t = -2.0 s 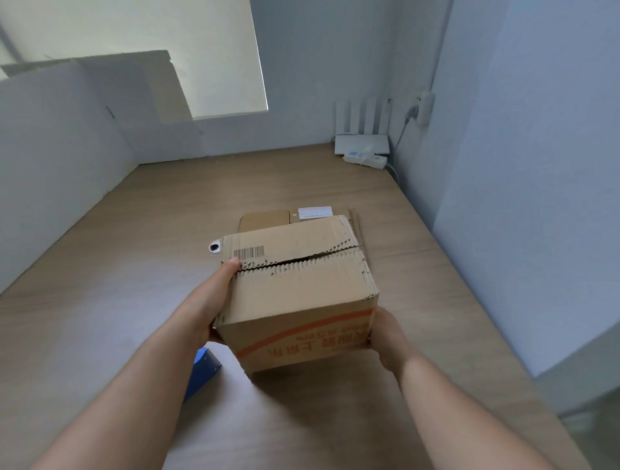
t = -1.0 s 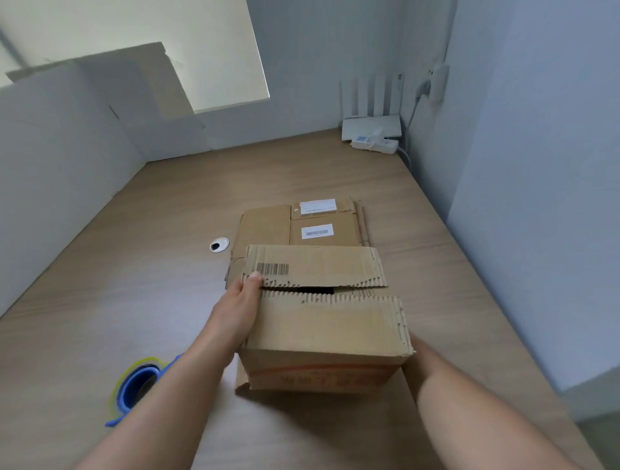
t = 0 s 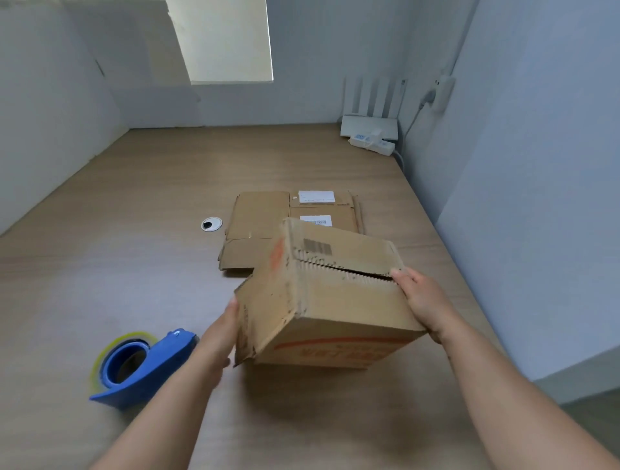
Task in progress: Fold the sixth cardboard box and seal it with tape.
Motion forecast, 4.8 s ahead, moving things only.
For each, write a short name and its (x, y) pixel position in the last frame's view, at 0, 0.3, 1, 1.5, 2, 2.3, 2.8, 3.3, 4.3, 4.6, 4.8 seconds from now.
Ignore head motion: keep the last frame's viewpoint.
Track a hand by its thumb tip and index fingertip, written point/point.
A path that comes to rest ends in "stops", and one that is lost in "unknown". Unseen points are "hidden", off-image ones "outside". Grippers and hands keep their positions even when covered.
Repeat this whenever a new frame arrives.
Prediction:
cardboard box with red print: (325, 296) (318, 301) (295, 315) (293, 317) (290, 321) (289, 319) (288, 322) (301, 325) stops
blue tape dispenser with tape roll: (142, 368) (142, 368) (142, 368) (142, 368) (142, 368) (132, 371) (98, 336) (244, 344) (267, 323) (256, 307) (180, 294)
left hand: (232, 295)/(237, 312) (251, 320)/(260, 334) (263, 292)/(242, 268) (257, 301)/(240, 268) (245, 296)/(232, 271) (186, 357)/(149, 362) (157, 314)/(136, 324) (277, 335)/(255, 307) (289, 310)/(260, 302) (282, 289)/(235, 294) (237, 277)/(177, 287)
right hand: (392, 268)/(381, 277) (371, 268)/(381, 244) (340, 311)/(350, 265) (339, 309)/(341, 275) (336, 299)/(337, 273) (336, 300)/(336, 274) (335, 301)/(337, 275) (335, 301)/(339, 274) (319, 286)/(321, 295) (335, 275)/(334, 286) (343, 269)/(343, 281)

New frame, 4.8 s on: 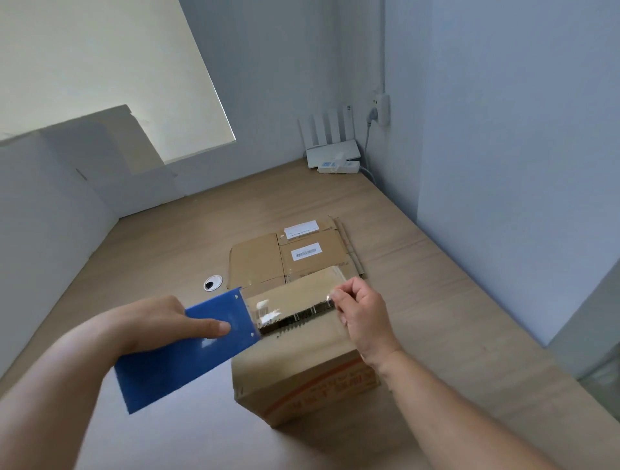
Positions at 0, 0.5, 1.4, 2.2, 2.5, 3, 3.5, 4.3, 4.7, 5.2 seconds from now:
cardboard box with red print: (304, 347) (304, 347) (307, 341) (298, 345) (285, 341) (284, 344) (287, 343) (283, 350) (288, 347) (287, 347)
blue tape dispenser with tape roll: (186, 349) (224, 337) (244, 323) (218, 322) (132, 368) (126, 377) (162, 367) (82, 402) (134, 401) (168, 408)
left hand: (238, 324)/(190, 349) (267, 321)/(229, 330) (282, 310)/(249, 318) (257, 301)/(238, 321) (166, 348)/(169, 370) (156, 356)/(159, 380) (206, 339)/(180, 345) (116, 384)/(120, 394) (191, 381)/(182, 379) (194, 403)/(179, 399)
right hand: (333, 289)/(336, 300) (348, 288)/(349, 300) (344, 292)/(352, 305) (337, 284)/(355, 299) (338, 286)/(354, 300) (337, 288)/(353, 303) (337, 288)/(352, 302) (330, 290)/(344, 305) stops

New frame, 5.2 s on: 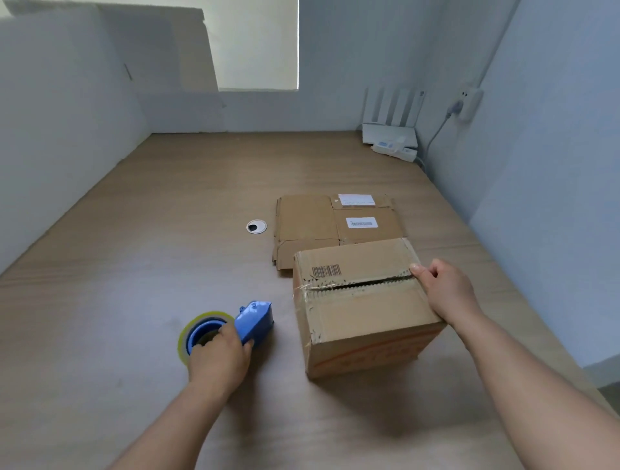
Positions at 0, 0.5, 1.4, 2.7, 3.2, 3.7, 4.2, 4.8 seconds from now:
cardboard box with red print: (366, 306) (372, 304) (369, 320) (364, 299) (360, 298) (374, 301) stops
blue tape dispenser with tape roll: (225, 333) (227, 343) (227, 343) (227, 343) (229, 337) (307, 294) (345, 299) (351, 296)
left hand: (248, 336)/(229, 329) (321, 270)/(293, 284) (375, 372)/(315, 319) (307, 316)/(272, 285) (261, 335)/(236, 346) (309, 318)/(301, 302) (344, 333)/(345, 298) (366, 326)/(335, 301)
right hand: (415, 263)/(432, 282) (422, 255)/(429, 283) (352, 256)/(376, 244) (378, 331)/(364, 284) (374, 334)/(359, 298) (378, 275)/(360, 251) (379, 282)/(362, 274) (386, 251)/(385, 245)

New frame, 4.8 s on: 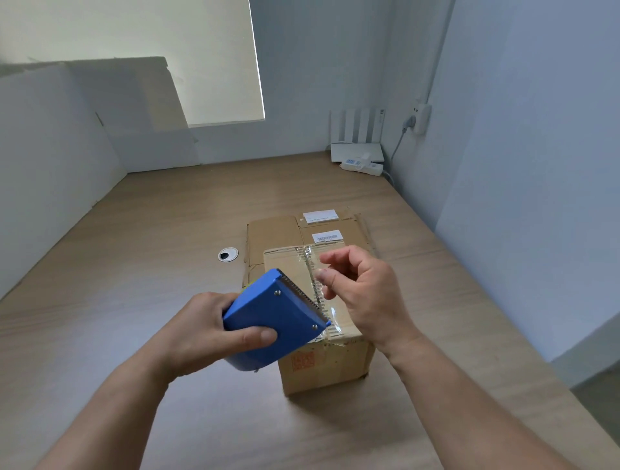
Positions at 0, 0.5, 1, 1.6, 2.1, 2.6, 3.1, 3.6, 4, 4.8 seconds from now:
cardboard box with red print: (323, 322) (323, 322) (323, 322) (323, 322) (310, 316) (311, 320) (313, 319) (320, 315) stops
blue tape dispenser with tape roll: (271, 320) (150, 359) (180, 371) (214, 369) (219, 375) (172, 385) (184, 398) stops
left hand: (276, 348)/(268, 324) (176, 347)/(165, 355) (217, 344)/(185, 370) (251, 337)/(216, 361) (253, 339)/(219, 351) (194, 376)/(177, 382) (283, 320)/(260, 309) (282, 314)/(256, 297) (310, 338)/(286, 291) (293, 341)/(286, 292)
right hand: (317, 271)/(315, 266) (397, 297)/(396, 306) (397, 318)/(395, 327) (398, 320)/(399, 333) (370, 313)/(373, 329) (365, 310)/(372, 326) (364, 305)/(369, 313) (362, 300)/(368, 306) (355, 330)/(339, 289) (368, 344)/(352, 309)

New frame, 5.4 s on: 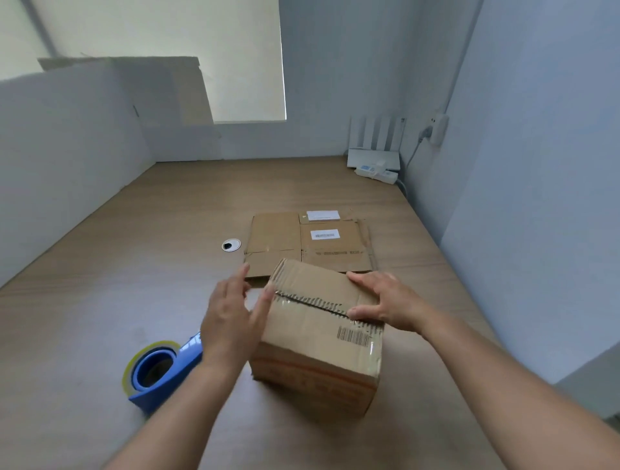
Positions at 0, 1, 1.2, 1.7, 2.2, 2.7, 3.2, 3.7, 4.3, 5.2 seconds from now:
cardboard box with red print: (318, 334) (304, 313) (304, 311) (301, 307) (294, 309) stops
blue tape dispenser with tape roll: (162, 373) (162, 373) (162, 373) (173, 365) (192, 328) (232, 300) (217, 311) (139, 349) (186, 349) (173, 362)
left hand: (270, 284)/(244, 261) (297, 341)/(257, 306) (295, 336)/(258, 297) (205, 357)/(176, 363) (207, 331)/(194, 331) (240, 331)/(241, 300) (227, 319)/(239, 310) (178, 322)/(154, 348) (230, 330)/(202, 352) (213, 335)/(187, 339)
right hand: (346, 310)/(348, 268) (317, 332)/(316, 288) (313, 339)/(312, 295) (323, 337)/(315, 290) (307, 335)/(315, 292) (269, 286)/(263, 266) (298, 271)/(299, 277) (363, 310)/(367, 326) (357, 316)/(358, 327) (347, 308)/(353, 322)

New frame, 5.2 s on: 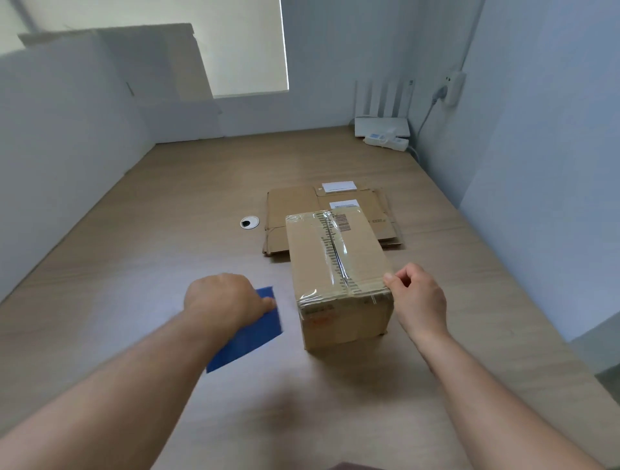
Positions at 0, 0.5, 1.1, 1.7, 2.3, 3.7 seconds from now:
blue tape dispenser with tape roll: (242, 329) (231, 340) (258, 341) stops
left hand: (257, 307)/(232, 312) (246, 338)/(228, 337) (292, 278)/(282, 273) (318, 295)/(305, 253) (304, 303)/(303, 258) (313, 268)/(287, 256)
right hand: (388, 272)/(396, 285) (383, 270)/(389, 263) (375, 265)/(385, 278) (380, 291)/(365, 251) (377, 292)/(364, 266) (375, 293)/(385, 242)

